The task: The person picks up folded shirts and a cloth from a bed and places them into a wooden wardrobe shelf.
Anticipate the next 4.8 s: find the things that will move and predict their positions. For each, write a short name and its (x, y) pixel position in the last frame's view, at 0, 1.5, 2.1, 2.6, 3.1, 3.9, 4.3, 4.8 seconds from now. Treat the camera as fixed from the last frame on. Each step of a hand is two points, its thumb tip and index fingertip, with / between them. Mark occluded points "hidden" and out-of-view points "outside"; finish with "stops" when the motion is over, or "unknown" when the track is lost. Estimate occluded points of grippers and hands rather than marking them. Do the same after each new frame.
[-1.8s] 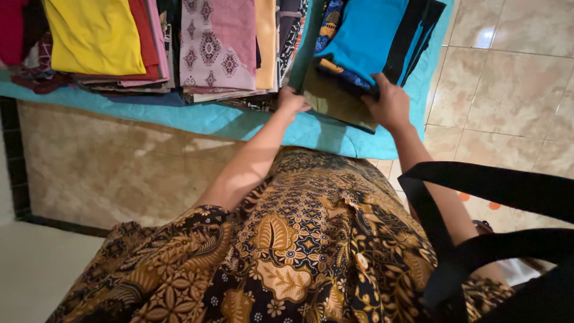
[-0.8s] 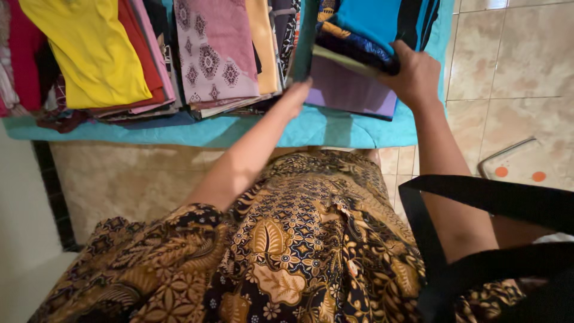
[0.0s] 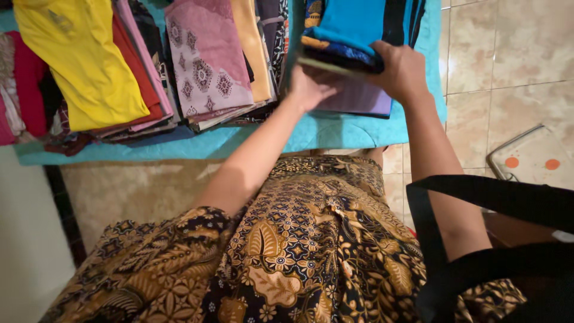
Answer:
stack of folded clothes with turquoise and black top: (361, 29) (363, 27) (253, 21) (243, 54) (239, 53) stops
folded purple polo shirt: (357, 97) (357, 97) (357, 97) (357, 97) (390, 23) (385, 28) (379, 10) (384, 17)
folded blue drawstring shorts: hidden hidden outside outside outside (443, 21) (398, 19) (410, 21)
left hand: (298, 56)/(323, 59) (322, 40)/(327, 28) (211, 57)/(196, 22) (219, 101)/(211, 87) (214, 101)/(208, 87) stops
right hand: (361, 71)/(372, 46) (444, 37)/(401, 33) (304, 27)/outside (400, 90)/(422, 82) (389, 84)/(400, 77) (395, 96)/(413, 94) (350, 73)/(358, 62) (360, 81)/(367, 68)

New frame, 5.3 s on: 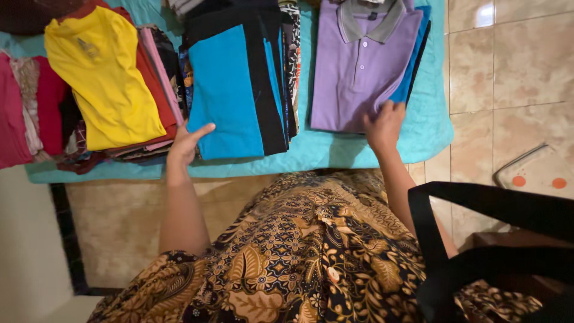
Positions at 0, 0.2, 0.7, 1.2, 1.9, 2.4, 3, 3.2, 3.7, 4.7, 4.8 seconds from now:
stack of folded clothes with turquoise and black top: (236, 87) (239, 88) (239, 87) (236, 94) (228, 94) (219, 73) (297, 58) (349, 51) (357, 73) (355, 84) (358, 81)
folded purple polo shirt: (363, 67) (361, 67) (359, 55) (345, 15) outside stops
left hand: (212, 126)/(205, 115) (215, 124)/(210, 116) (217, 123)/(211, 114) (211, 127)/(206, 119) (202, 123)/(202, 112) (176, 81)/(186, 88) (237, 75)/(249, 55) (285, 82)/(292, 52) (318, 107)/(296, 96) (315, 122)/(296, 122) (315, 121)/(302, 125)
right hand: (369, 114)/(381, 107) (376, 98)/(390, 103) (394, 63)/(390, 41) outside (282, 107)/(286, 129) (290, 68)/(267, 85) (354, 55)/(357, 41) (399, 63)/(401, 42) (378, 98)/(390, 93) (377, 134)/(393, 141) (379, 130)/(393, 142)

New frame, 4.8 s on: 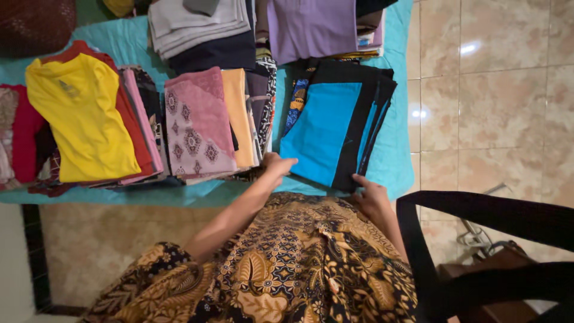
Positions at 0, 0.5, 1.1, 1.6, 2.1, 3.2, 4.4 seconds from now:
stack of folded clothes with turquoise and black top: (336, 126) (332, 115) (335, 124) (336, 123) (335, 122) (393, 197) outside
left hand: (295, 160)/(282, 162) (283, 137)/(283, 138) (293, 157)/(284, 145) (287, 152)/(282, 140) (306, 142)/(281, 136) (366, 190)/(360, 180) outside
right hand: (354, 174)/(367, 185) (355, 135)/(354, 138) (357, 134)/(380, 113) (362, 136)/(382, 116) (352, 147)/(362, 142) (431, 230)/(414, 227) outside

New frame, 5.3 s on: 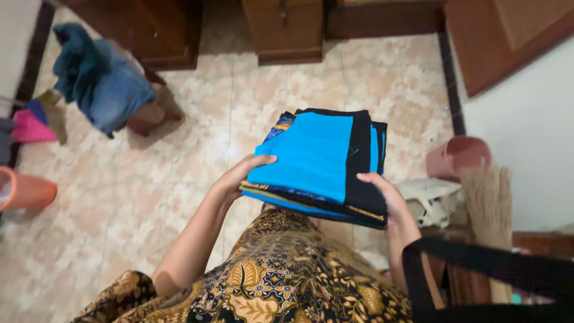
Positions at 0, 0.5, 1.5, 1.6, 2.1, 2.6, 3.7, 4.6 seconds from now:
stack of folded clothes with turquoise and black top: (318, 163) outside outside outside outside outside outside outside
left hand: (272, 159)/(279, 162) outside/(349, 4) outside outside outside outside outside outside
right hand: (363, 176)/(353, 180) (411, 22)/(404, 26) outside outside outside outside outside outside

